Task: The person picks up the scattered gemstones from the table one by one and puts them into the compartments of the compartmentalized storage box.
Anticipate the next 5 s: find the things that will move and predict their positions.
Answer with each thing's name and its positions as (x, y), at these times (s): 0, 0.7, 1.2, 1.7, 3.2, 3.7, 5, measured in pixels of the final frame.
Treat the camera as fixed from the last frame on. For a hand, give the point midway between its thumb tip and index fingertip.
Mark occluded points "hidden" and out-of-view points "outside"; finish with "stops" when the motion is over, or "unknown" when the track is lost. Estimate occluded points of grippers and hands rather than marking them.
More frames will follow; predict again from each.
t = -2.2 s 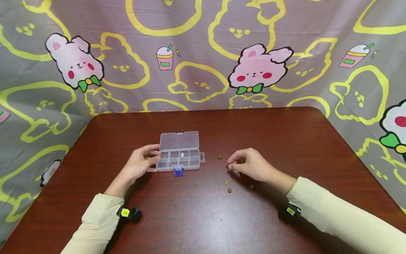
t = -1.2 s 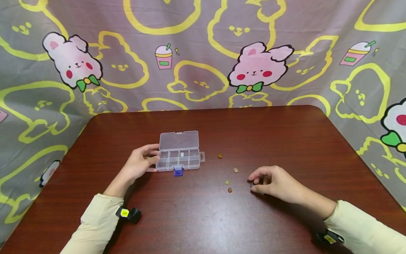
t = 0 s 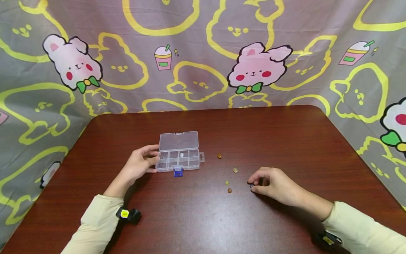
blue-gray gemstone: (251, 186) (251, 186) (250, 187) (250, 186) (227, 166) (219, 160) (195, 152)
right hand: (250, 188) (250, 189) (250, 188) (250, 187) (227, 165) (218, 158) (194, 153)

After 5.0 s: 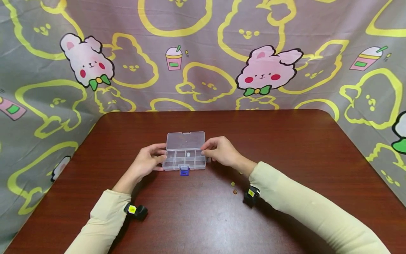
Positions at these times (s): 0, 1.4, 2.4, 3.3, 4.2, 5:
right hand: (201, 153) (203, 154) (222, 176) (234, 195) stops

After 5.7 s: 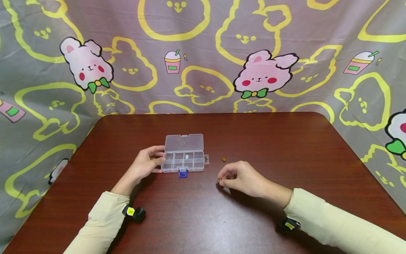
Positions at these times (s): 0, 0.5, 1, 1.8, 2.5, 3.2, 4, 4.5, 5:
orange-brown gemstone: (219, 181) (205, 177) (194, 170) (180, 164) (168, 163) hidden hidden (172, 165) (172, 165)
right hand: (219, 183) (205, 179) (193, 172) (178, 166) (167, 164) (164, 165) (168, 165) (186, 167) (213, 173)

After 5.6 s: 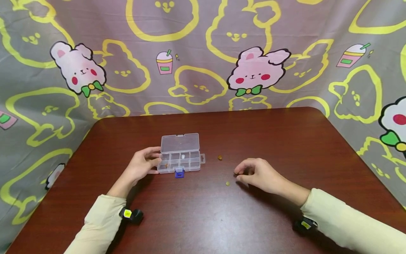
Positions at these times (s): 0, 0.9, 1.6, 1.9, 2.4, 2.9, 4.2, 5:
pale beige gemstone: hidden (236, 171) (235, 170) (235, 171) (236, 171) (236, 171) (226, 170) (213, 167)
right hand: (236, 177) (238, 174) (235, 173) (235, 173) (235, 173) (236, 174) (226, 172) (212, 169)

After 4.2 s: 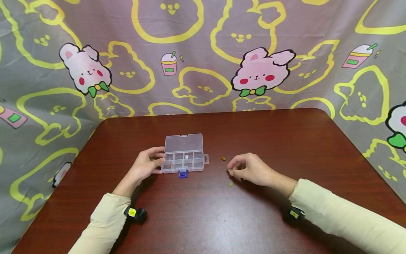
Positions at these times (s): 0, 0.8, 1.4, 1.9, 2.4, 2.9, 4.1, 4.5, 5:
pale beige gemstone: (230, 171) (216, 167) (205, 165) (198, 163) (190, 162) (182, 162) (176, 163) stops
right hand: (229, 172) (216, 169) (205, 166) (197, 165) (188, 163) (181, 163) (174, 163) stops

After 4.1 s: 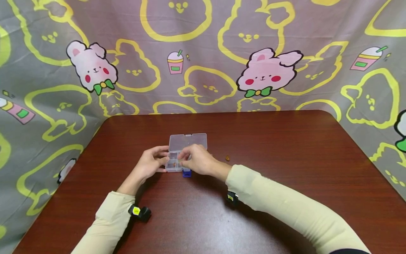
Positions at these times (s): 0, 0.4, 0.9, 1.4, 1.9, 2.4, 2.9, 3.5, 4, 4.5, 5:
right hand: (178, 162) (178, 162) (179, 163) (187, 163) (205, 169) (225, 177) (234, 186) (235, 188) stops

